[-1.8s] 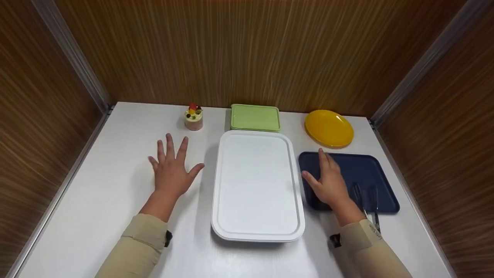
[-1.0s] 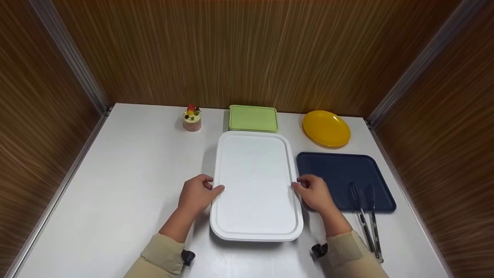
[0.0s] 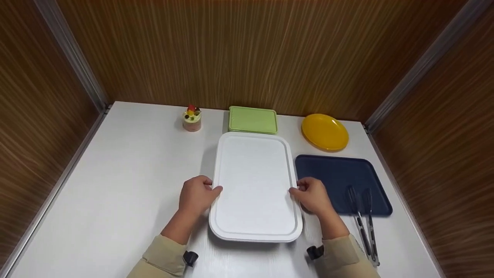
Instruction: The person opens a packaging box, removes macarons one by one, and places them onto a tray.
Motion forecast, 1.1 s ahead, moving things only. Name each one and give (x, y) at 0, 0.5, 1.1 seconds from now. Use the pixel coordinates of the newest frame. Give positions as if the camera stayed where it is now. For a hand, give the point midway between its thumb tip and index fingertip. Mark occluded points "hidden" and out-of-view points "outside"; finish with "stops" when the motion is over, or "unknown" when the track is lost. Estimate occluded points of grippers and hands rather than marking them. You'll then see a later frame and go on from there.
white box lid: (255, 186) (250, 180) (225, 173)
left hand: (221, 185) (214, 180) (188, 171)
right hand: (298, 186) (293, 180) (273, 176)

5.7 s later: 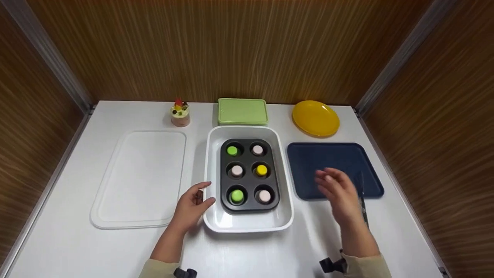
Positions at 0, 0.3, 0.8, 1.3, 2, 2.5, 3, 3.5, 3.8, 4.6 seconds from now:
metal tongs: (363, 202) (363, 202) (357, 204) (357, 200) (329, 175) (290, 174) (266, 185) (260, 194) (258, 196) (255, 196)
right hand: (329, 171) (361, 189) (365, 214) (369, 211) (343, 189) (311, 188) (290, 197) (283, 203) stops

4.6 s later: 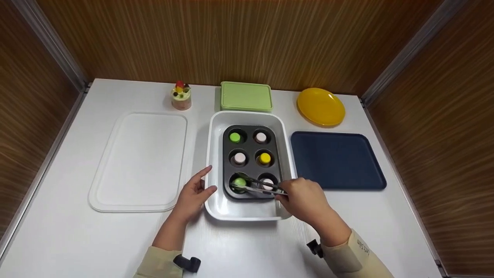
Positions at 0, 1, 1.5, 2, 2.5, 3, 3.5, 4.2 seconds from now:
metal tongs: (261, 186) (271, 176) (296, 157) (320, 141) (320, 144) (314, 146) (314, 147) (304, 147)
green macaron: (239, 183) (247, 168) (273, 146) (304, 128) (307, 133) (302, 136) stops
right hand: (284, 195) (293, 183) (318, 167) (339, 152) (337, 157) (331, 159) (330, 161) (322, 158)

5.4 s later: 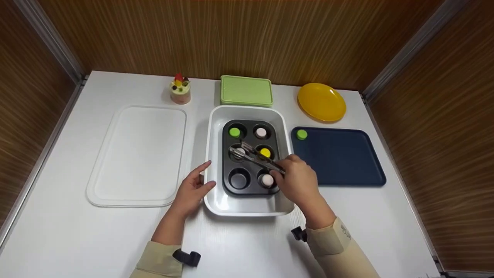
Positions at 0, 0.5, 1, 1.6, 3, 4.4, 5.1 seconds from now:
metal tongs: (257, 158) (255, 159) (255, 158) (253, 158) (304, 136) (342, 141) (343, 140)
pale pink macaron: (240, 152) (240, 152) (240, 152) (239, 153) (287, 123) (331, 134) (327, 135)
right hand: (277, 167) (276, 169) (276, 169) (274, 168) (322, 146) (358, 151) (358, 150)

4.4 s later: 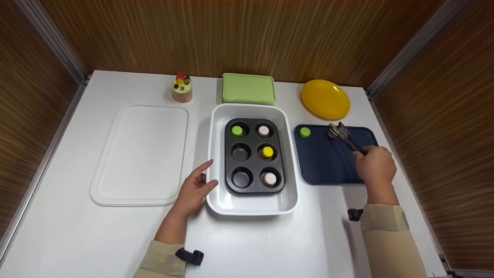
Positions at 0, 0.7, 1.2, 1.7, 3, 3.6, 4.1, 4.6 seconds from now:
metal tongs: (347, 139) (347, 138) (337, 128) (306, 116) (254, 133) (253, 133) (252, 132) (265, 125)
green macaron: (237, 130) (237, 130) (237, 130) (237, 130) (237, 130) (237, 129) (238, 127) (248, 118)
right hand: (363, 149) (363, 148) (353, 138) (322, 127) (273, 140) (271, 140) (272, 139) (283, 135)

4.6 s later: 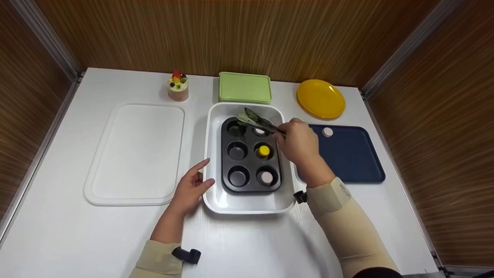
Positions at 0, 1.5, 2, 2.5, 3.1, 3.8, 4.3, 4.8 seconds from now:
metal tongs: (262, 124) (360, 120) (371, 131) (371, 139) (372, 135) (355, 135) (316, 159) (294, 182)
green macaron: (245, 117) (346, 109) (359, 122) (359, 131) stops
right hand: (280, 134) (378, 130) (386, 141) (387, 149) (387, 145) (371, 148) (334, 172) (316, 193)

